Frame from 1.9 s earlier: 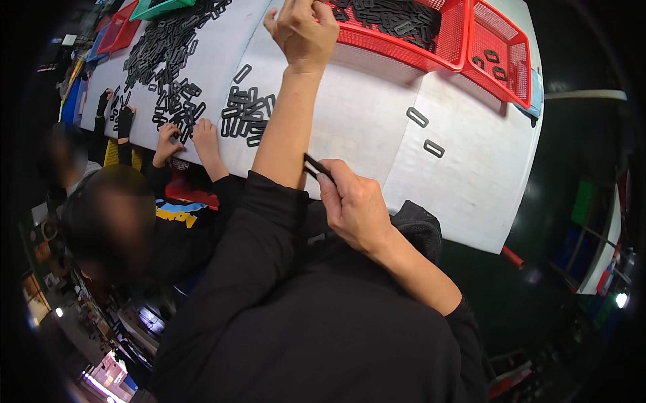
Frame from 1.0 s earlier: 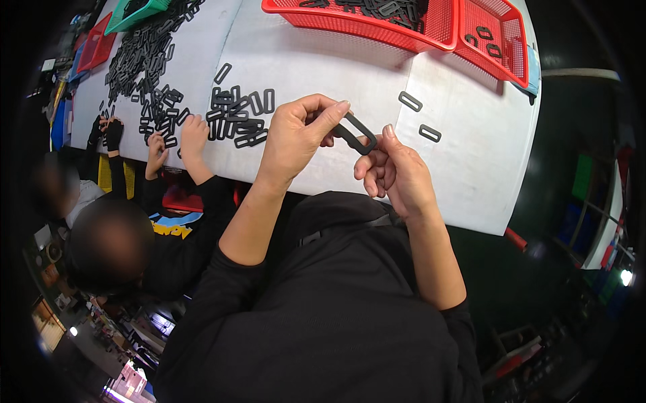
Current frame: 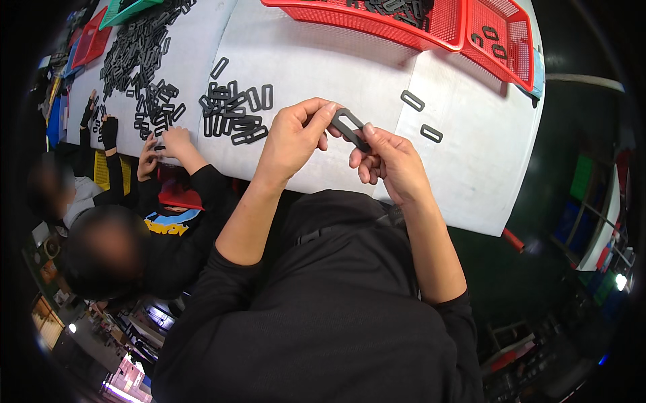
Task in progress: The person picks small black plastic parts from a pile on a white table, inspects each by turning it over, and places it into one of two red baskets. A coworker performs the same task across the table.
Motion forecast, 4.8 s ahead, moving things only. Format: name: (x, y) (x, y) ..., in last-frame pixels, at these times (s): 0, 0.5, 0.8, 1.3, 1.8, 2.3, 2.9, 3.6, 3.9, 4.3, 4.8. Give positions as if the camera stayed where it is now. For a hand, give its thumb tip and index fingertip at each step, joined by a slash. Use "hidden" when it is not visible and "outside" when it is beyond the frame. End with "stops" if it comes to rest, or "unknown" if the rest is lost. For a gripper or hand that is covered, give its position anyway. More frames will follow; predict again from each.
black plastic slotted buckle: (351, 129) (351, 127) (342, 140) (311, 146) (302, 142) (338, 123) hidden hidden hidden hidden hidden
black plastic slotted buckle: (413, 100) (413, 100) (413, 100) (413, 100) (413, 100) (413, 100) (413, 100) (361, 129) (359, 140) (360, 144) (362, 147)
left hand: (333, 105)/(344, 112) (304, 75)/(340, 79) (292, 70)/(340, 68) outside outside (252, 4)/(275, 3) (261, 77)/(281, 79) (347, 115)/(351, 124) (344, 131)/(357, 131) (332, 123)/(356, 131) (338, 122)/(360, 133)
right hand: (376, 120)/(354, 143) (348, 125)/(352, 125) (339, 138)/(339, 146) (302, 159)/(304, 148) (300, 155)/(307, 146) (348, 117)/(339, 130) (413, 110)/(422, 100) (384, 140)/(378, 132) (380, 154)/(386, 131) (382, 156)/(390, 128) (386, 150)/(385, 139)

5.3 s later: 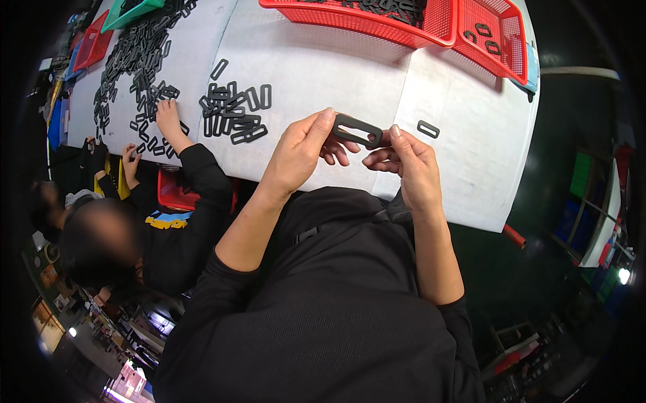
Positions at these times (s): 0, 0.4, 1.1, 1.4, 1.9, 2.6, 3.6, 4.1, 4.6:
black plastic slotted buckle: (357, 131) (371, 87) hidden hidden hidden hidden hidden hidden hidden
black plastic slotted buckle: (428, 129) (420, 132) (411, 135) (372, 137) (372, 147) (378, 146) (410, 23) hidden hidden
black plastic slotted buckle: hidden hidden hidden hidden (374, 39) (374, 39) (374, 39) (374, 39) (368, 61)
left hand: (328, 109)/(352, 126) (323, 106)/(344, 116) (345, 121)/(357, 126) (351, 126)/(358, 122) (355, 132)/(365, 133) (355, 137)/(364, 151) (332, 122)/(343, 128) (321, 118)/(330, 120) (335, 108)/(341, 111)
right hand: (396, 127)/(374, 139) (399, 88)/(389, 95) (416, 145)/(423, 140) (391, 136)/(391, 139) (396, 154)/(391, 136) (409, 144)/(390, 150) (431, 35)/(420, 38) (376, 69)/(377, 54) (373, 79)/(379, 72)

